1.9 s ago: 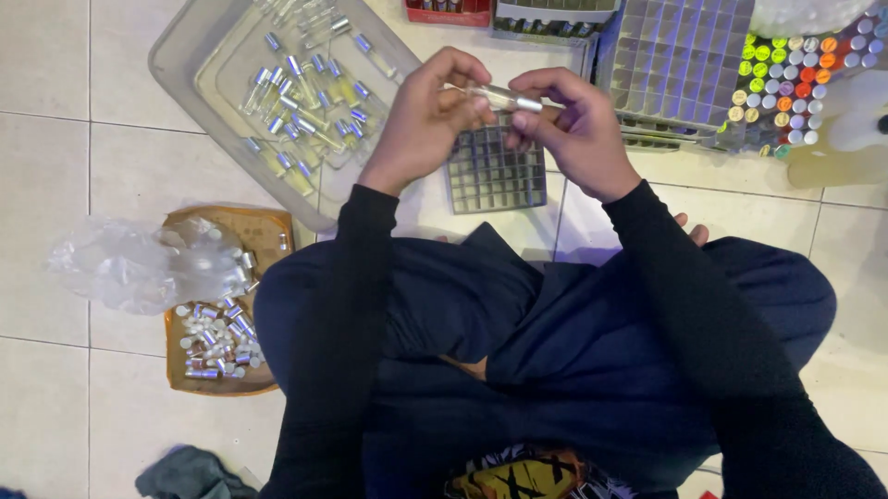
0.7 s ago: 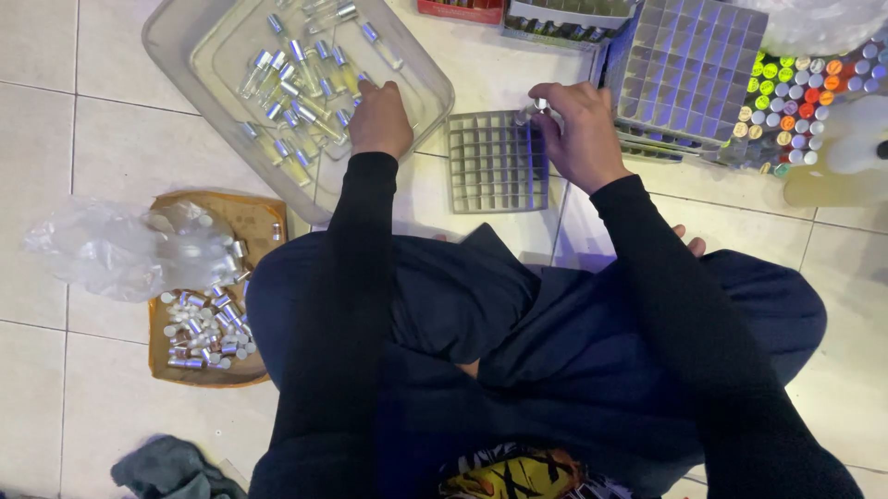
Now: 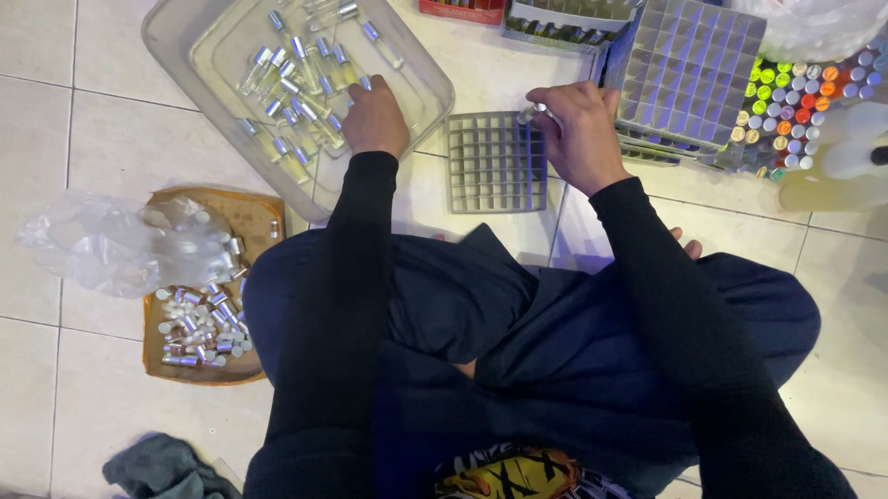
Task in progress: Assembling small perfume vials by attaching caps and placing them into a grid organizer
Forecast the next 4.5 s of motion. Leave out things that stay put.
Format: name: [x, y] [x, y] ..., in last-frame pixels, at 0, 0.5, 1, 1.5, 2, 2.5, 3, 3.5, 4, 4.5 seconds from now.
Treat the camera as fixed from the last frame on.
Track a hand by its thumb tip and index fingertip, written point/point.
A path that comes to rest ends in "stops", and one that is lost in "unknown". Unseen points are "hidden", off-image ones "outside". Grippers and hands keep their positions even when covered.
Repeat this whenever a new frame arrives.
glass vial with silver cap: hidden hidden hidden [356, 93] [478, 106] [513, 114] [519, 116] [517, 119] [514, 120] [523, 124]
left hand: [386, 125]/[376, 88] [385, 124]/[380, 96] [384, 127]/[374, 91] [378, 124]/[364, 89] [466, 96]/[459, 91] [501, 119]/[489, 94] [363, 123]/[363, 113] [365, 132]/[362, 105] [367, 133]/[362, 92] [393, 90]/[385, 88]
right hand: [542, 117]/[530, 101] [543, 119]/[522, 112] [540, 125]/[521, 104] [556, 114]/[539, 75] [503, 139]/[505, 90] [519, 119]/[510, 98] [527, 122]/[523, 104] [532, 123]/[517, 108] [524, 126]/[514, 109] [537, 109]/[527, 82]

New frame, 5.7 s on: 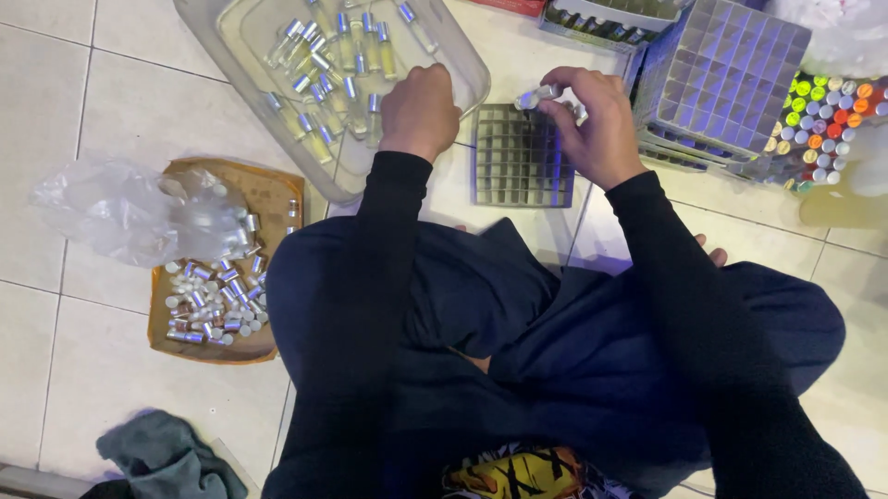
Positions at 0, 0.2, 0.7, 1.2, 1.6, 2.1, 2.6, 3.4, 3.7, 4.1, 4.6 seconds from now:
glass vial with silver cap: [534, 98] [539, 102] [566, 86] [604, 117] [571, 129] [553, 128] stops
left hand: [450, 108]/[440, 97] [463, 113]/[448, 101] [506, 112]/[520, 105] [499, 133]/[527, 126] [501, 138]/[535, 122] [506, 143]/[525, 131] [506, 151]/[527, 136] [479, 153]/[488, 144] [400, 134]/[400, 129] [375, 121]/[361, 116] [400, 131]/[384, 120]
right hand: [542, 102]/[547, 85] [543, 106]/[543, 91] [571, 88]/[571, 69] [600, 125]/[602, 105] [576, 128]/[570, 119] [566, 128]/[551, 117] [567, 126]/[549, 115] [629, 166]/[622, 153] [613, 185]/[605, 168] [623, 151]/[617, 144] [589, 147]/[583, 141]

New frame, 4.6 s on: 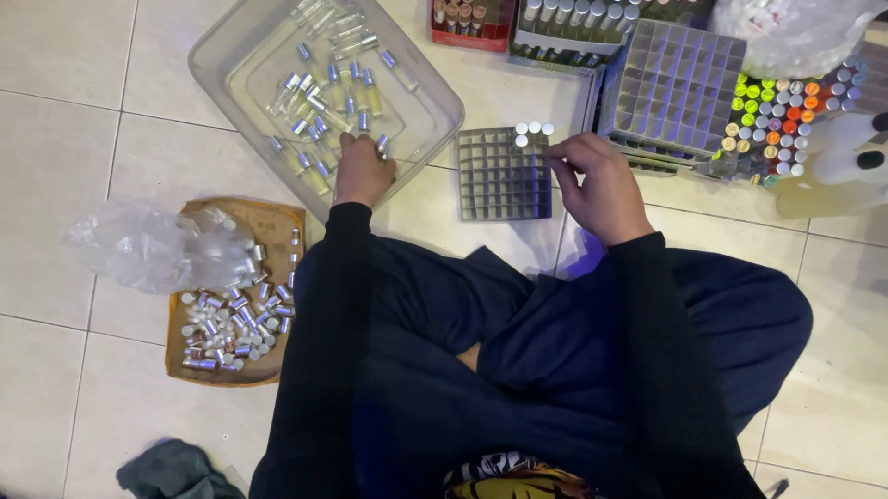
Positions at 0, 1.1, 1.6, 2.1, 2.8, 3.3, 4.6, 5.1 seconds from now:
glass vial with silver cap: hidden [545, 181] [551, 152] [544, 152] [537, 149] stops
glass vial with silver cap: hidden [469, 182] [483, 184] [487, 185] [511, 192] [569, 150] [551, 145] [550, 147]
left hand: [391, 164]/[376, 156] [488, 191]/[488, 173] [496, 197]/[483, 181] [497, 198]/[491, 181] [504, 198]/[500, 184] [498, 194]/[500, 182] [463, 171]/[462, 168] [372, 145]/[358, 128]
right hand: [553, 163]/[547, 158] [543, 179]/[552, 161] [548, 157]/[551, 144] [542, 157]/[540, 144] [511, 211]/[499, 176] [570, 156]/[567, 140] [554, 155]/[554, 137] [409, 111]/[394, 81]

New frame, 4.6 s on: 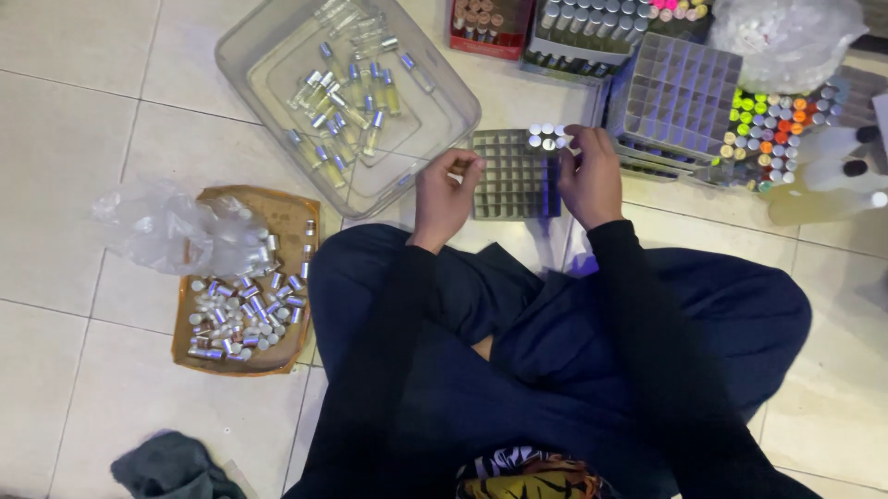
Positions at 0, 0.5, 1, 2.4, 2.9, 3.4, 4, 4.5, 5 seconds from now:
glass vial with silver cap: [416, 73] [410, 68] [416, 86] [717, 283] outside outside [654, 164] [585, 159] [580, 159]
glass vial with silver cap: hidden hidden [379, 128] [660, 261] [868, 397] [863, 357] [592, 149] [534, 155] [530, 158]
left hand: [480, 162]/[480, 159] [388, 140]/[375, 122] [383, 159]/[376, 132] [658, 265]/[674, 258] [873, 425]/[871, 390] [862, 384]/[869, 351] [592, 164]/[600, 145] [542, 165]/[546, 146] [537, 167]/[541, 150]
right hand: [565, 151]/[567, 134] [427, 107]/[413, 79] [424, 106]/[427, 86] [679, 294]/[710, 246] outside outside [620, 174]/[629, 147] [570, 172]/[580, 153] [566, 173]/[573, 155]

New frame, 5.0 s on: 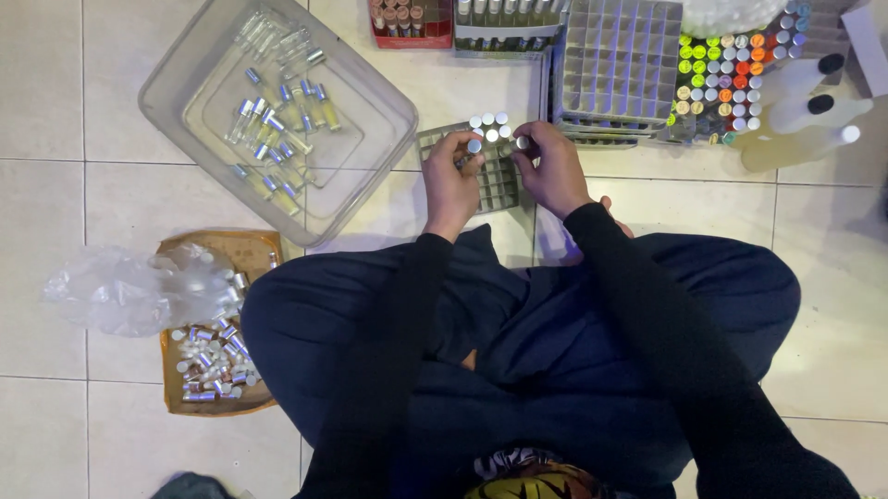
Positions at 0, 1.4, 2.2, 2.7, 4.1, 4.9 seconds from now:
glass vial with silver cap: [518, 144] [502, 140] [496, 142] [505, 146] stops
glass vial with silver cap: hidden hidden hidden hidden [303, 71] [330, 71]
left hand: [481, 157]/[480, 139] [449, 164]/[446, 142] [356, 121]/[355, 112] [169, 112]/[165, 105] [310, 156]/[286, 137] [327, 125]/[283, 62]
right hand: [514, 157]/[516, 138] [502, 151]/[498, 139] [492, 150]/[483, 130] [283, 103]/[300, 69] [316, 80]/[305, 65] [340, 90]/[335, 63]

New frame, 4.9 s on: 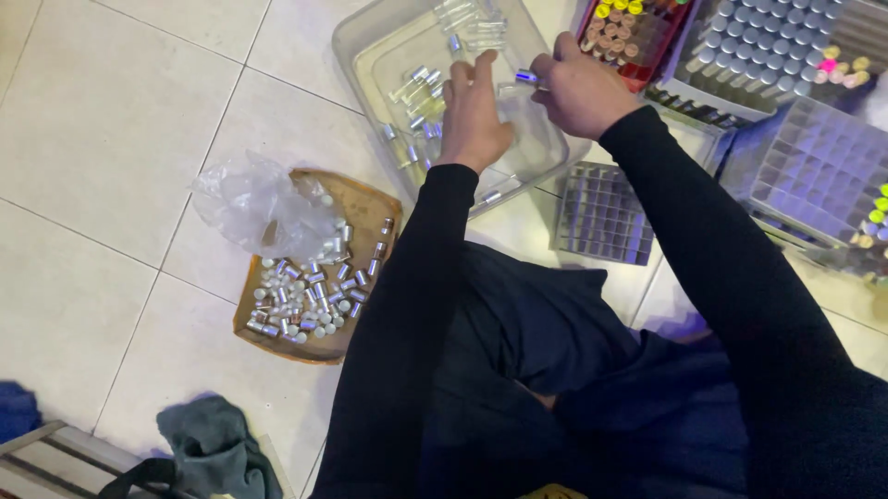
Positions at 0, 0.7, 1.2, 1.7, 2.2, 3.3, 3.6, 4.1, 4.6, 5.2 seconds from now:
glass vial with silver cap: [533, 79] [715, 310] [644, 311] [625, 286] [704, 246] [671, 226] [664, 223] [679, 224] hidden hidden
glass vial with silver cap: hidden [642, 289] [601, 284] [583, 259] [577, 238] [591, 234] [592, 235] [607, 250] [672, 229] [656, 229]
glass vial with silver cap: hidden hidden [589, 280] [568, 250] [561, 231] [575, 232] [578, 234] [582, 246] [586, 222] [586, 226]
left hand: [502, 127]/[494, 55] [665, 304]/[635, 304] [616, 295]/[615, 294] [599, 284]/[590, 263] [594, 244]/[572, 244] [605, 245]/[580, 245] [608, 249]/[583, 246] [598, 264]/[587, 253] [589, 236]/[591, 233] [591, 243]/[586, 218]
right hand: [534, 100]/[540, 73] [685, 303]/[689, 297] [621, 297]/[624, 288] [616, 289]/[619, 249] [675, 244]/[709, 241] [653, 230]/[673, 218] [652, 232]/[671, 221] [611, 259]/[620, 240] [668, 234]/[679, 222] [656, 234]/[662, 221]

